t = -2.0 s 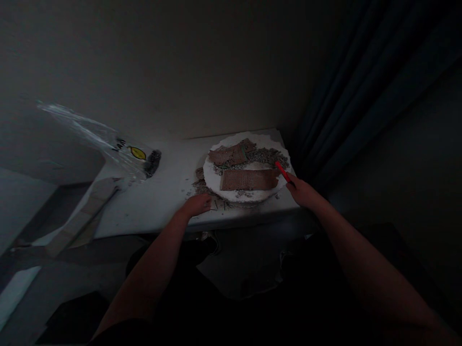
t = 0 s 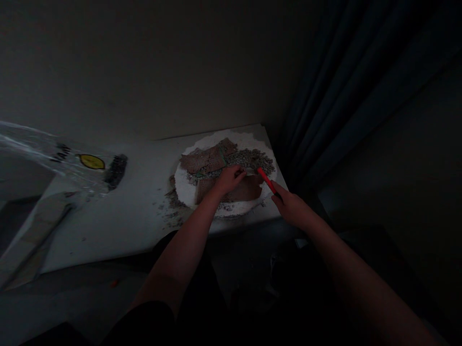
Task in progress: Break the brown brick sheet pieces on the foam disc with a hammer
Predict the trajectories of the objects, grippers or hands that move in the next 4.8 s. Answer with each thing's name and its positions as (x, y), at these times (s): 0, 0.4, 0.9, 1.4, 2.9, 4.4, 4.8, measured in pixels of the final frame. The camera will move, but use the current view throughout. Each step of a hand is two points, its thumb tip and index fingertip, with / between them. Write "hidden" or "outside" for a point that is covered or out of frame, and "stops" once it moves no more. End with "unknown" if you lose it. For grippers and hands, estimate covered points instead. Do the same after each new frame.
left hand: (245, 173)/(245, 175) (245, 173)/(245, 175) (247, 176)/(246, 177) (247, 177)/(246, 178) (168, 169)/(164, 163) (242, 167)/(242, 168) (247, 172)/(249, 174)

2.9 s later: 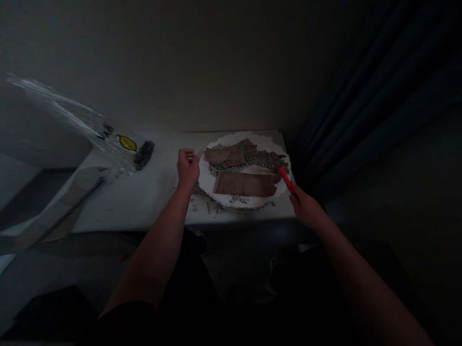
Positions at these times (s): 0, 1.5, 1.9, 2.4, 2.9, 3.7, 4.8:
red-handled hammer: (287, 182) (281, 181) (281, 182) (281, 182) (283, 175) (287, 171) (284, 175)
left hand: (195, 158)/(193, 152) (260, 166)/(259, 167) (264, 171)/(265, 173) (264, 172)/(264, 174) (265, 173)/(264, 175) (265, 175)/(263, 176) (257, 174)/(259, 166)

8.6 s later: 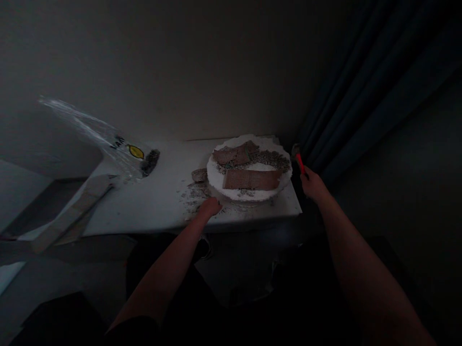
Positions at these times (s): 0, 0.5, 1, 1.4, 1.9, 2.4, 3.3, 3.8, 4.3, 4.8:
red-handled hammer: (300, 164) (292, 157) (283, 156) (287, 155) (284, 172) (284, 172) (282, 169) (280, 167) (278, 170) (277, 174)
left hand: (221, 205)/(217, 204) (216, 200)/(214, 199) (206, 199)/(207, 199) (220, 175)/(221, 176) (262, 168)/(263, 169) (263, 168)/(263, 169) (263, 170)/(263, 172) stops
right hand: (301, 174)/(301, 166) (293, 164)/(293, 159) (284, 163)/(284, 159) (289, 165)/(290, 158) (287, 184)/(284, 174) (287, 184)/(284, 174) unknown

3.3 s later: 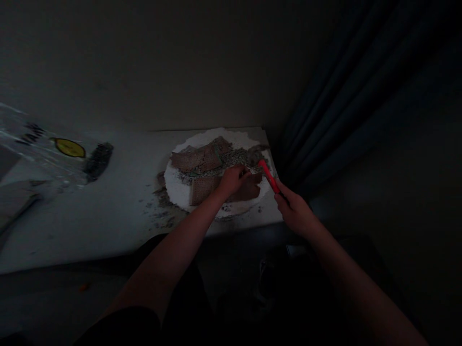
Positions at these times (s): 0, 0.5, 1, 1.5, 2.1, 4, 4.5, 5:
red-handled hammer: (272, 176) (271, 175) (268, 178) (266, 184) (267, 183) (264, 183) (264, 181) (258, 155)
left hand: (249, 174)/(248, 175) (249, 175)/(249, 176) (250, 175)/(249, 176) (251, 175)/(249, 177) (252, 176)/(249, 178) (170, 183)/(169, 175) (195, 240)/(188, 240) (239, 286)/(241, 269)

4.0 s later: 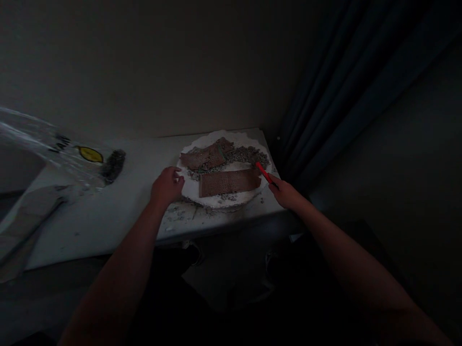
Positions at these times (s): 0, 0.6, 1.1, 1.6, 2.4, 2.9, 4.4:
red-handled hammer: (264, 174) (264, 171) (257, 149) (249, 152) stops
left hand: (182, 179)/(180, 172) (206, 227)/(200, 228) (247, 266)/(248, 254) (243, 245)/(245, 238) (251, 254)/(254, 252) unknown
right hand: (269, 185)/(265, 174) (269, 181)/(264, 172) (262, 163)/(265, 153) (254, 161)/(256, 154) (252, 172)/(251, 173) stops

